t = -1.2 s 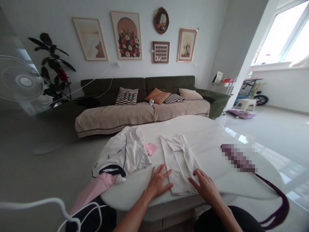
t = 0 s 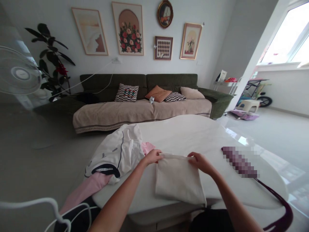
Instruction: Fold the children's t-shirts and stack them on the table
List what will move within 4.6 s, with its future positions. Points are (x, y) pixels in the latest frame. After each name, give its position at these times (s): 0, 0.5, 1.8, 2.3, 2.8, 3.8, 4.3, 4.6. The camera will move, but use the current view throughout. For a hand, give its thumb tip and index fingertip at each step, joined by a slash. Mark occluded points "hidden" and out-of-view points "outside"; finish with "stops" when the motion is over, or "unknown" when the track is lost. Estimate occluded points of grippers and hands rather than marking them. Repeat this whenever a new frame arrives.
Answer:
white t-shirt with cartoon print: (179, 179) (177, 175) (171, 170) (182, 170) (177, 174) (199, 144) stops
left hand: (164, 160)/(164, 160) (159, 156)/(159, 155) (145, 186)/(151, 181) stops
right hand: (191, 162)/(189, 162) (189, 158)/(188, 157) (174, 170)/(166, 161) (177, 167)/(184, 161) (180, 172)/(182, 159) (189, 146)/(194, 143) (188, 157)/(191, 152) (178, 195)/(179, 182)

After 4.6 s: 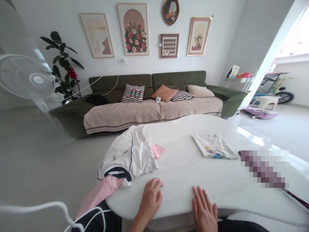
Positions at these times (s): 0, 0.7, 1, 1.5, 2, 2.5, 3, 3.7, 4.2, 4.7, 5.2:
white number 7 jersey with navy trim: (128, 153) (129, 152) (128, 152) (145, 165) (164, 180) (187, 175) (188, 206) (178, 173) (183, 170) (196, 186) (198, 143)
left hand: (158, 193)/(164, 187) (134, 178)/(133, 167) (127, 162)/(130, 157) (201, 166)/(204, 158) outside/(167, 206) (135, 180)/(138, 174) (141, 155)/(142, 159) (146, 204)/(144, 194) (146, 188)/(147, 185) (147, 124)/(147, 123) (157, 152)/(160, 149)
right hand: (193, 203)/(194, 188) (191, 205)/(195, 190) (192, 205)/(195, 189) (191, 198)/(197, 183) (203, 195)/(195, 186) (263, 192)/(242, 170) (256, 151)/(251, 140) (218, 187)/(220, 185) (238, 170)/(240, 167) unknown

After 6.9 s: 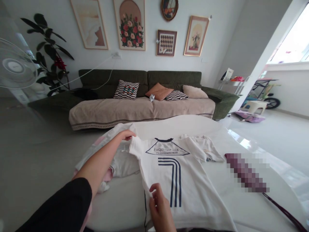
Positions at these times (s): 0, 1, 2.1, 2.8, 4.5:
white number 7 jersey with navy trim: (174, 177) (183, 181) (179, 178) (174, 182) (168, 198)
left hand: (139, 132)/(137, 134) (152, 139)/(152, 139) (165, 151)/(165, 145) unknown
right hand: (152, 199)/(148, 194) (164, 212)/(161, 200) (203, 151)/(207, 153) (191, 184)/(192, 176) (209, 224)/(206, 217)

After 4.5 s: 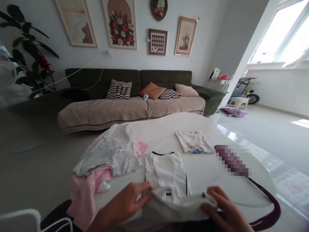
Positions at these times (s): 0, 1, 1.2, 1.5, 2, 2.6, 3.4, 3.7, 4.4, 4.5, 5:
white number 7 jersey with navy trim: (168, 187) (169, 157) (176, 150) (170, 176) (172, 183) (170, 179) (188, 166) (208, 134) (199, 136) (200, 143) (200, 143)
left hand: (152, 191)/(156, 189) (154, 144)/(154, 141) (153, 149)/(154, 146) (158, 173)/(161, 169) (176, 170)/(177, 170) (160, 169)/(163, 161) (165, 162)/(163, 154) (186, 134)/(184, 129) (184, 145)/(179, 140) (181, 148)/(177, 142) (115, 172)/(117, 165)
right hand: (204, 204)/(201, 199) (186, 144)/(185, 142) (200, 157)/(197, 154) (193, 188)/(187, 185) (163, 206)/(156, 189) (182, 181)/(185, 172) (195, 166)/(196, 164) (211, 137)/(212, 136) (199, 141)/(199, 135) (194, 144)/(195, 138) (182, 180)/(180, 171)

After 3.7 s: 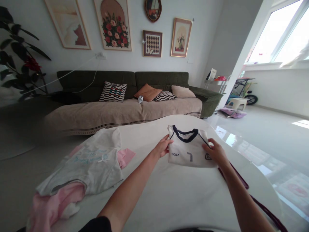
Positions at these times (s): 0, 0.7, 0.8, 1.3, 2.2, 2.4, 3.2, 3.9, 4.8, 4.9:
white number 7 jersey with navy trim: (190, 148) (184, 147) (186, 155) stops
light grey t-shirt: (89, 162) (89, 162) (89, 162) (88, 162) (83, 139) (123, 166) (130, 225) (160, 174) hidden hidden
pink t-shirt: (56, 205) (56, 205) (56, 205) (56, 205) (62, 181) (66, 170) hidden hidden hidden hidden
left hand: (174, 141)/(173, 135) (173, 153)/(169, 148) (169, 157)/(166, 150) (84, 192)/(88, 182) (65, 211)/(65, 195) (82, 162)/(81, 154) (138, 192)/(142, 153) (92, 133)/(95, 130) unknown
right hand: (203, 144)/(205, 143) (190, 148)/(191, 141) (185, 152)/(186, 145) (168, 199)/(167, 186) (118, 139)/(116, 119) (181, 185)/(170, 141) (184, 180)/(168, 140) (257, 54)/(269, 26) unknown

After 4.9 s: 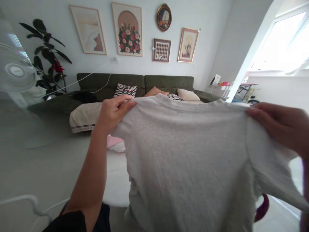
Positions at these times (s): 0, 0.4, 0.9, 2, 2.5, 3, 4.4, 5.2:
light grey t-shirt: (193, 161) (167, 163) (165, 166) (190, 154) (182, 121) (178, 166) (184, 164) (186, 165)
left hand: (134, 102)/(134, 101) (146, 131)/(143, 122) (140, 180)/(142, 176) (117, 132)/(119, 133) (134, 95)/(134, 99) (159, 191)/(154, 191) (156, 131)/(155, 132) (170, 149)/(166, 143)

